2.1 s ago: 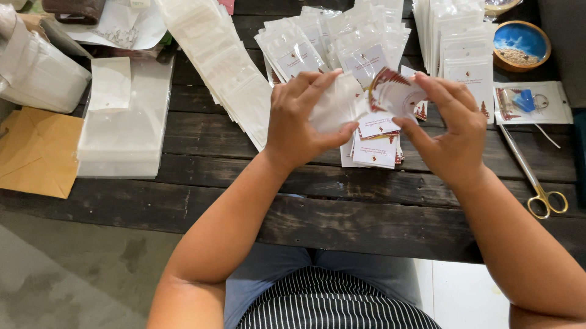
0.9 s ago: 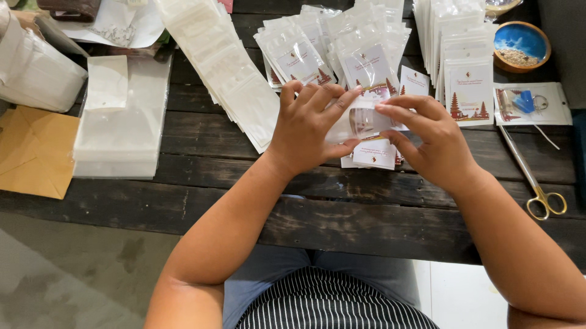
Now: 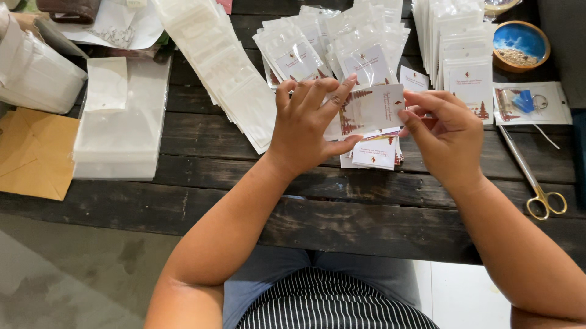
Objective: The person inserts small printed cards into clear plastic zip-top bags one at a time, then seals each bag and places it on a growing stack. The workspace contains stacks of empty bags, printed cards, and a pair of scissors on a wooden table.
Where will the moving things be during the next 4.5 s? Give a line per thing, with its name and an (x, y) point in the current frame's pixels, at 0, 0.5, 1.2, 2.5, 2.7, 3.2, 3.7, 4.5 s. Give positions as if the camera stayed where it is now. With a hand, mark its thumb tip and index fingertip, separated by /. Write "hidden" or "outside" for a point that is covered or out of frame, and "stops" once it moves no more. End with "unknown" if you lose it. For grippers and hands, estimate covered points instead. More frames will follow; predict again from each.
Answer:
clear zip-top bag: (339, 113) (339, 113) (341, 116) (343, 118) (344, 118) (350, 127) (352, 114) (305, 61)
white card with red temple print: (372, 109) (366, 110) (356, 114) (347, 117) (346, 118) (341, 128) (342, 116) (305, 67)
clear zip-top bag: (261, 120) (261, 120) (261, 120) (261, 120) (261, 120) (261, 120) (261, 120) (273, 123)
left hand: (365, 137)/(352, 79) (365, 137)/(352, 78) (368, 138)/(355, 80) (371, 138)/(358, 81) (367, 140)/(362, 83) (376, 150)/(374, 91) (366, 136)/(348, 75) (281, 88)/(257, 66)
right hand: (401, 115)/(406, 95) (400, 117)/(398, 95) (392, 124)/(387, 102) (388, 128)/(383, 111) (384, 132)/(379, 115) (373, 150)/(369, 129) (382, 129)/(372, 117) (398, 118)/(393, 105)

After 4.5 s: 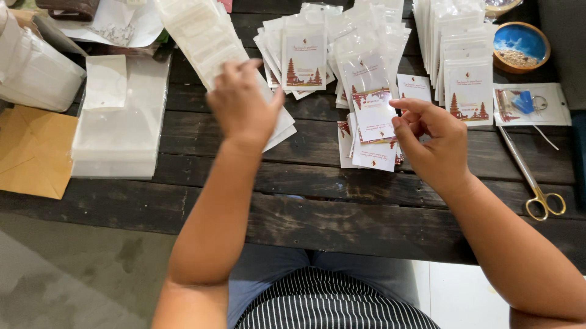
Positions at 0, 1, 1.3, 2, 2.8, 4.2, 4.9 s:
clear zip-top bag: (273, 122) (339, 115) (368, 112) (386, 114) (357, 113) (343, 163) (343, 162)
left hand: (282, 88)/(257, 65) (343, 123)/(351, 123) (352, 123)/(357, 105) (382, 147)/(371, 142) (367, 147)/(358, 150) (367, 133)/(385, 134) (364, 138)/(375, 146)
right hand: (399, 119)/(394, 105) (378, 134)/(382, 111) (379, 134)/(381, 130) (375, 142)/(387, 147) (374, 146)/(383, 149) (374, 151)/(377, 147) (368, 166)/(368, 164)

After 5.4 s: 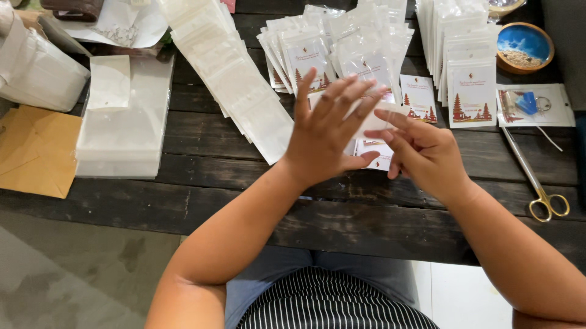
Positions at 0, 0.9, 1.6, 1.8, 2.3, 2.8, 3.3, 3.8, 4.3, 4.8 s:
clear zip-top bag: (361, 123) (352, 119) (351, 132) (350, 130) (340, 112) (348, 119) stops
white card with red temple print: (383, 112) (391, 110) (397, 118) (394, 122) (401, 97) (385, 115) (383, 115) (376, 110) (359, 118) (349, 119)
left hand: (387, 150)/(383, 91) (377, 138)/(360, 84) (375, 146)/(368, 114) (375, 143)/(369, 111) (362, 135)/(347, 79) (365, 139)/(360, 91) (368, 143)/(361, 87) (367, 139)/(356, 83) (369, 144)/(359, 86) (367, 145)/(361, 84)
right hand: (385, 138)/(377, 112) (391, 128)/(402, 114) (381, 138)/(396, 93) (373, 142)/(385, 110) (399, 118)/(423, 73) (388, 130)/(393, 105) (379, 142)/(398, 85) (408, 110)/(405, 95) (396, 122)/(390, 107) (388, 128)/(382, 116)

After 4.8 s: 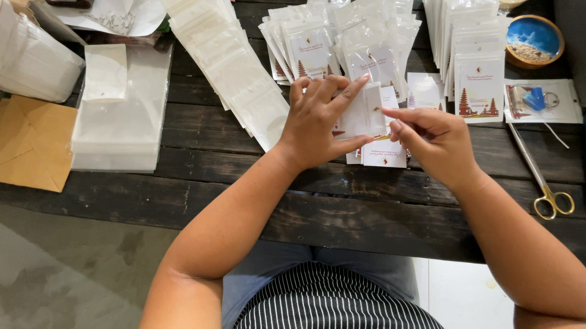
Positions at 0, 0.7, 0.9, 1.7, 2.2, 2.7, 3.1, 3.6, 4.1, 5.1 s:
clear zip-top bag: (349, 113) (356, 120) (356, 120) (359, 123) (373, 108) (303, 59) stops
white card with red temple print: (353, 113) (349, 121) (348, 121) (349, 126) (363, 112) (305, 64) stops
clear zip-top bag: (267, 118) (267, 118) (267, 118) (267, 118) (267, 118) (267, 118) (219, 132) (250, 151) (266, 141) (383, 97)
left hand: (371, 141)/(367, 77) (378, 150)/(377, 83) (378, 149)/(376, 84) (382, 149)/(379, 90) (362, 116)/(354, 87) (290, 66)/(290, 63) (284, 69)/(247, 52) (239, 137)/(202, 103) (264, 134)/(242, 130) (382, 142)/(368, 134)
right hand: (394, 123)/(387, 111) (391, 126)/(382, 116) (386, 130)/(377, 119) (375, 145)/(377, 138) (402, 115)/(391, 112) (407, 113)/(404, 97) (408, 113)/(404, 101) (409, 111)/(406, 101) (407, 112)/(405, 101) (384, 132)/(399, 131)

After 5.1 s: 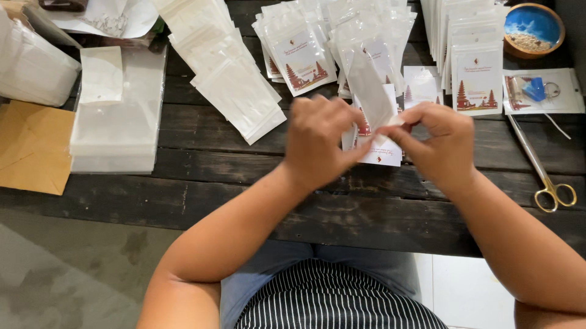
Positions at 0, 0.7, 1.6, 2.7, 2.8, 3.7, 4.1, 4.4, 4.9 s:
clear zip-top bag: (372, 93) (382, 94) (368, 136) (341, 111) (340, 110) (342, 107) (363, 144) (357, 128) (370, 146)
white card with red temple print: (377, 112) (377, 112) (377, 112) (382, 101) (384, 96) (413, 97) (412, 112) (396, 86) (401, 97)
left hand: (377, 139)/(362, 131) (364, 131)/(359, 135) (384, 161)/(391, 106) (369, 126)/(349, 75) (370, 127)/(348, 75) (368, 122)/(346, 76) (383, 173)/(383, 116) (380, 149)/(375, 99) (391, 172)/(391, 117)
right hand: (379, 128)/(395, 127) (379, 131)/(402, 134) (380, 135)/(392, 124) (380, 129)/(401, 101) (383, 125)/(402, 97) (446, 98)/(456, 66) (416, 98)/(446, 68) (413, 102)/(450, 78) (398, 125)/(407, 89)

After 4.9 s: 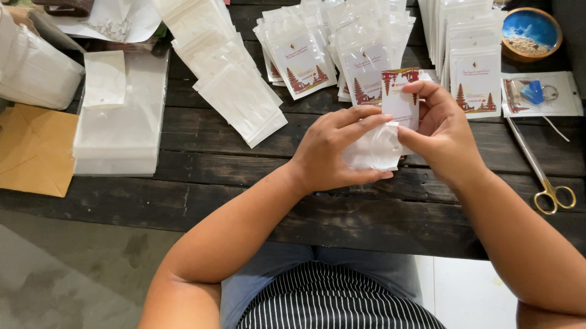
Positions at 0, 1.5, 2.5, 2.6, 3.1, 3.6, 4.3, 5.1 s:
clear zip-top bag: (370, 148) (347, 118) (349, 119) (349, 119) (348, 120) (343, 111) (347, 119) (348, 122)
white card with red temple print: (400, 101) (383, 117) (384, 120) (384, 119) (384, 120) (387, 108) (388, 118) (388, 124)
left hand: (390, 174)/(390, 119) (365, 144)/(355, 84) (357, 145)/(360, 86) (358, 145)/(361, 86) (358, 147)/(363, 86) (366, 134)/(355, 81) (368, 144)/(359, 85) (366, 148)/(360, 91)
right hand: (398, 128)/(406, 92) (395, 140)/(379, 95) (392, 137)/(378, 103) (393, 137)/(378, 103) (391, 139)/(375, 100) (404, 108)/(405, 79) (397, 118)/(390, 110) (395, 128)/(384, 112)

